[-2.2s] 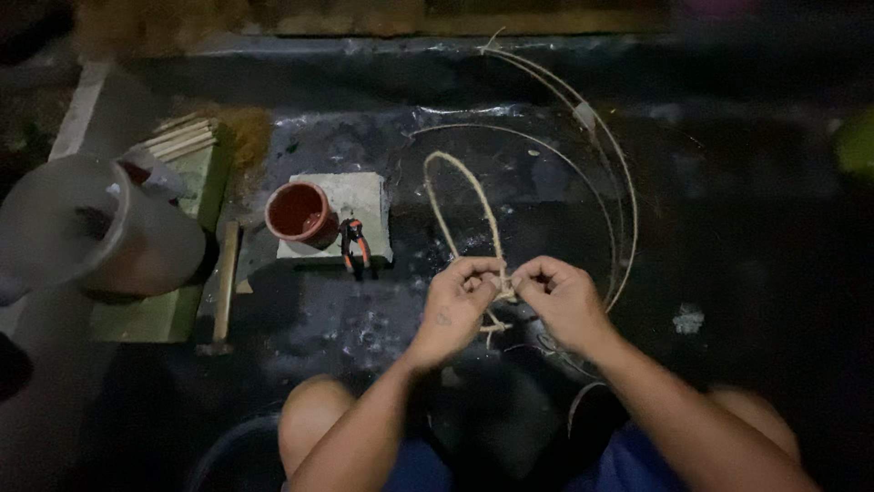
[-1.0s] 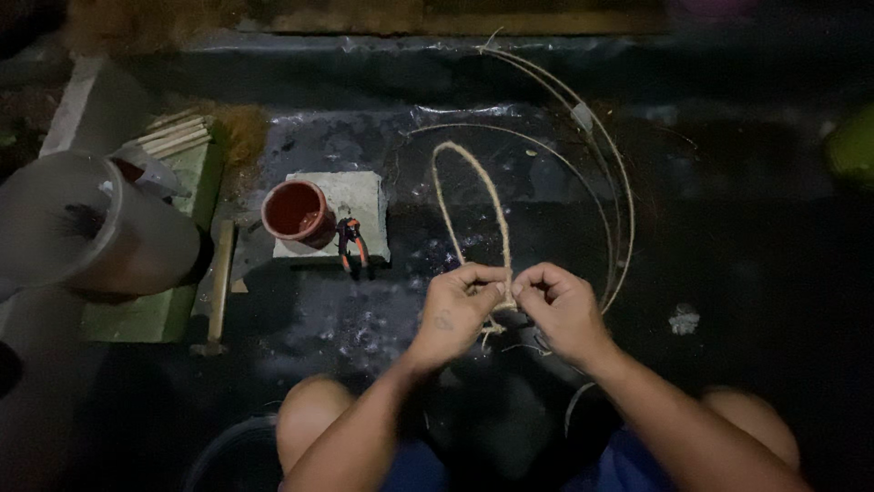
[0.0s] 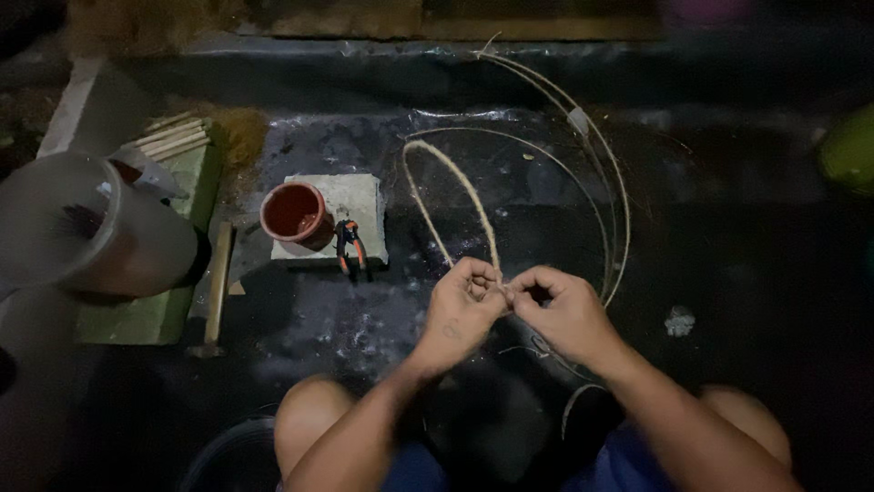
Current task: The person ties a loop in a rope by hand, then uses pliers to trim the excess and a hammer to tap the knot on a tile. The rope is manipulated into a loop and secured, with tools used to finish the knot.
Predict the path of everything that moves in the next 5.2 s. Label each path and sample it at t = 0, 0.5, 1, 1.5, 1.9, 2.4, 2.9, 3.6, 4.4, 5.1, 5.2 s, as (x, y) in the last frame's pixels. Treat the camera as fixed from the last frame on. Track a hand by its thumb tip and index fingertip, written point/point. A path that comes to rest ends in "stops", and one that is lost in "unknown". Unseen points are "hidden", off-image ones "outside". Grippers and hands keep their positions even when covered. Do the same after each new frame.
tan rope loop: (472, 238) (477, 246) (475, 255) (474, 263) (469, 249) (467, 232) (495, 243) (472, 234) (467, 237) (448, 237) (445, 237)
left hand: (503, 293)/(499, 281) (500, 301)/(503, 281) (508, 293)/(508, 281) (505, 292)/(509, 270) (511, 293)/(513, 270) (506, 296)/(517, 272) (528, 327)/(531, 274) (518, 319)/(519, 289) (513, 317)/(513, 286) (504, 310)/(502, 289) (504, 308)/(499, 286)
right hand: (514, 298)/(511, 292) (519, 306)/(511, 308) (516, 304)/(512, 309) (517, 297)/(517, 296) (523, 302)/(520, 293) (516, 302)/(520, 299) (545, 303)/(538, 306) (531, 288)/(529, 295) (530, 296)/(525, 300) (536, 281)/(537, 268) (537, 294)/(535, 284)

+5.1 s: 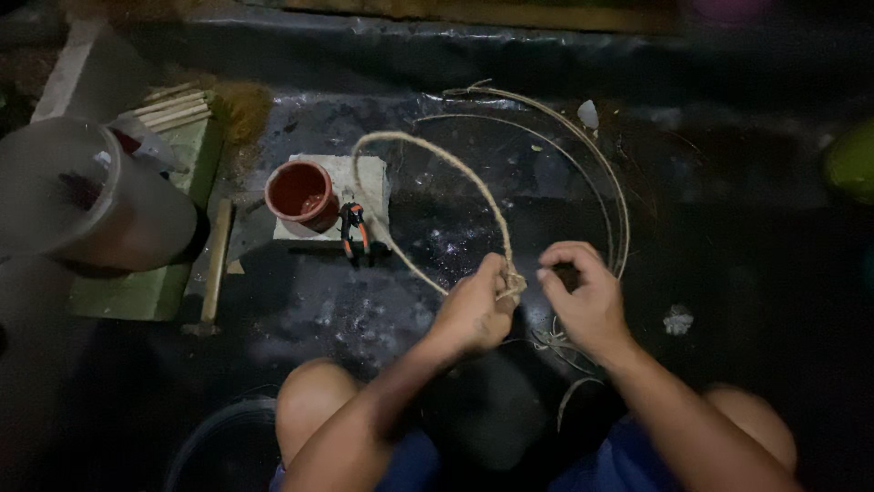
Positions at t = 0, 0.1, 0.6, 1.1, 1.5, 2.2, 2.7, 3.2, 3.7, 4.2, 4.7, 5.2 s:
tan rope loop: (456, 224) (453, 224) (448, 224) (449, 213) (455, 211) (443, 218) (464, 228) (466, 233) (474, 214) (479, 203) stops
left hand: (509, 301)/(507, 279) (509, 299)/(505, 277) (513, 292)/(504, 277) (507, 295)/(504, 274) (508, 298)/(509, 275) (505, 285)/(506, 264) (514, 297)/(511, 266) (513, 300)/(510, 266) (513, 298)/(510, 285) (509, 295)/(512, 274) (515, 287)/(513, 271) (518, 284)/(512, 280)
right hand: (543, 273)/(544, 260) (543, 286)/(542, 276) (522, 286)/(525, 274) (525, 281)/(527, 275) (534, 287)/(541, 284) (524, 272)/(522, 271) (530, 299)/(536, 299) (538, 286)/(534, 285) (526, 291)/(524, 286) (525, 285)/(528, 277) (540, 288)/(535, 274) (533, 291)/(529, 279)

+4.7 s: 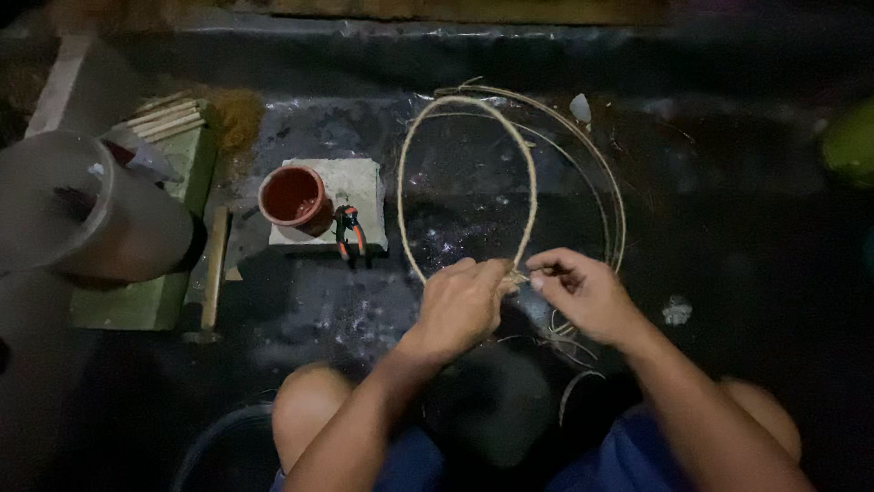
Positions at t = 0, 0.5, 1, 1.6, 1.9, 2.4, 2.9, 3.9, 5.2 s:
tan rope loop: (472, 202) (470, 202) (459, 207) (461, 196) (463, 206) (456, 196) (446, 187) (445, 198) (513, 249)
left hand: (510, 285)/(509, 268) (513, 281)/(507, 277) (496, 281)/(505, 259) (502, 285)/(516, 264) (492, 289)/(507, 264) (498, 284)/(509, 263) (501, 277)/(507, 255) (509, 277)/(508, 266) (479, 264)/(482, 268)
right hand: (536, 284)/(531, 271) (529, 287)/(525, 276) (528, 285)/(527, 280) (529, 298)/(526, 295) (538, 278)/(534, 277) (537, 290)/(531, 294) (536, 284)/(533, 282) (528, 279)/(529, 278) (511, 304)/(499, 300)

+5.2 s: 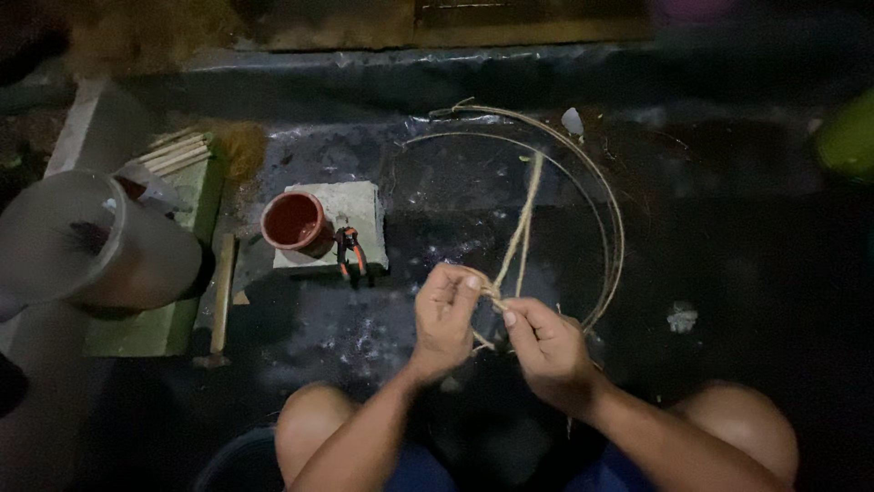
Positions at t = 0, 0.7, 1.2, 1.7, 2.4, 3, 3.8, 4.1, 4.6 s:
tan rope loop: (508, 262) (512, 247) (529, 261) (523, 280) (519, 323) (515, 305) (509, 309) (501, 311) (514, 297)
left hand: (476, 278)/(480, 282) (486, 291)/(483, 294) (502, 296)/(501, 294) (499, 277)/(501, 284) (487, 301)/(484, 271) (496, 304)/(484, 274) (500, 299)/(499, 300) (495, 296)/(492, 296) (499, 296)/(503, 292)
right hand: (509, 316)/(497, 313) (519, 322)/(508, 320) (529, 297)/(520, 294) (522, 298)/(513, 270) (511, 329)/(493, 268) (516, 302)/(509, 301) (513, 302)/(509, 299) (508, 300)/(506, 309) (518, 301)/(514, 299)

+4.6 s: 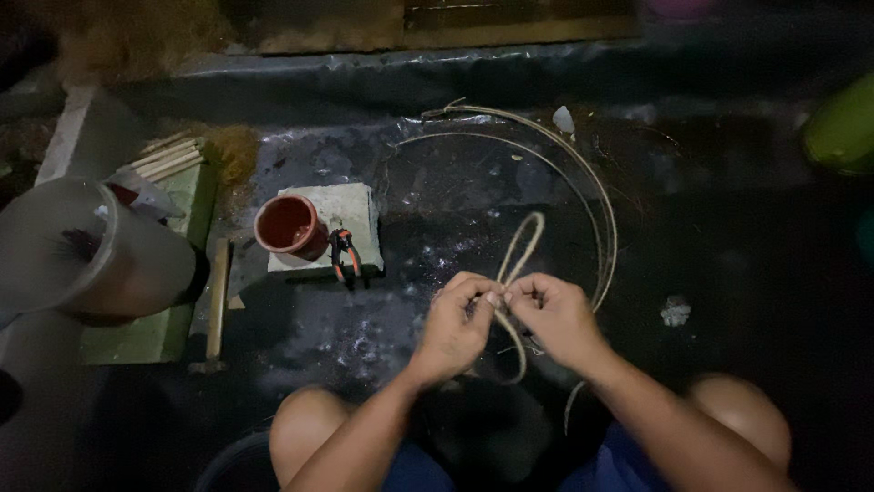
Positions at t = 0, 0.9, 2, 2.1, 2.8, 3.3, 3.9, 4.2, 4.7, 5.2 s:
tan rope loop: (508, 295) (478, 289) (476, 272) (471, 275) (473, 279) (472, 258) (476, 236) (484, 222) stops
left hand: (493, 295)/(498, 291) (498, 300)/(507, 293) (507, 292)/(513, 296) (508, 293)/(512, 298) (504, 298)/(509, 304) (512, 286)/(516, 289) (517, 310)/(518, 291) (517, 310)/(519, 281) (514, 311)/(515, 275) (512, 307)/(517, 274)
right hand: (513, 299)/(509, 298) (520, 299)/(515, 299) (529, 297)/(522, 293) (530, 297)/(523, 294) (525, 301)/(522, 301) (528, 301)/(526, 290) (531, 299)/(531, 291) (541, 303)/(537, 298) (542, 301)/(537, 295) (545, 296)/(541, 295)

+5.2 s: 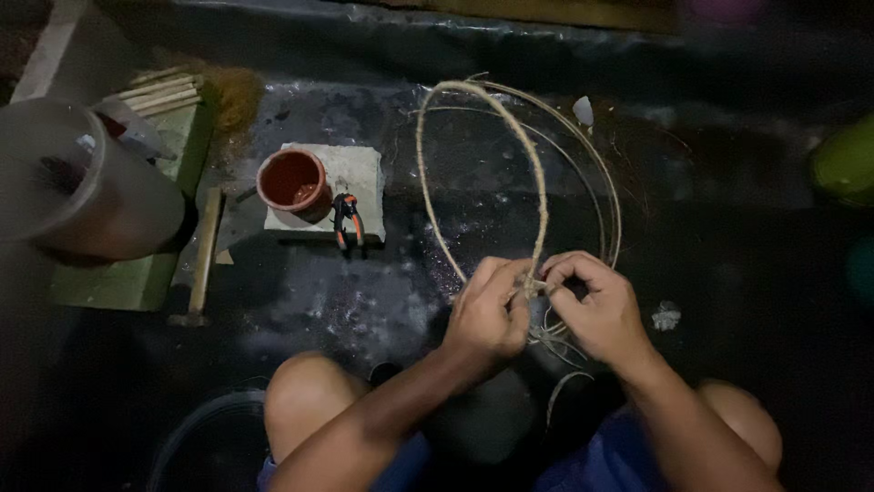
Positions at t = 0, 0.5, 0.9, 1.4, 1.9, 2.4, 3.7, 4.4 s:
tan rope loop: (494, 202) (487, 199) (484, 203) (490, 209) (486, 218) (502, 270) (513, 275) (487, 222)
left hand: (519, 295)/(528, 262) (519, 291)/(527, 257) (519, 292)/(526, 261) (518, 292)/(526, 259) (514, 291)/(525, 253) (516, 293)/(525, 261) (537, 304)/(522, 274) (532, 294)/(522, 276)
right hand: (552, 287)/(548, 286) (543, 285)/(541, 277) (537, 309)/(539, 297) (546, 298)/(541, 286) (538, 298)/(531, 279) (536, 286)/(534, 283) (545, 279)/(542, 277) (571, 276)/(573, 273)

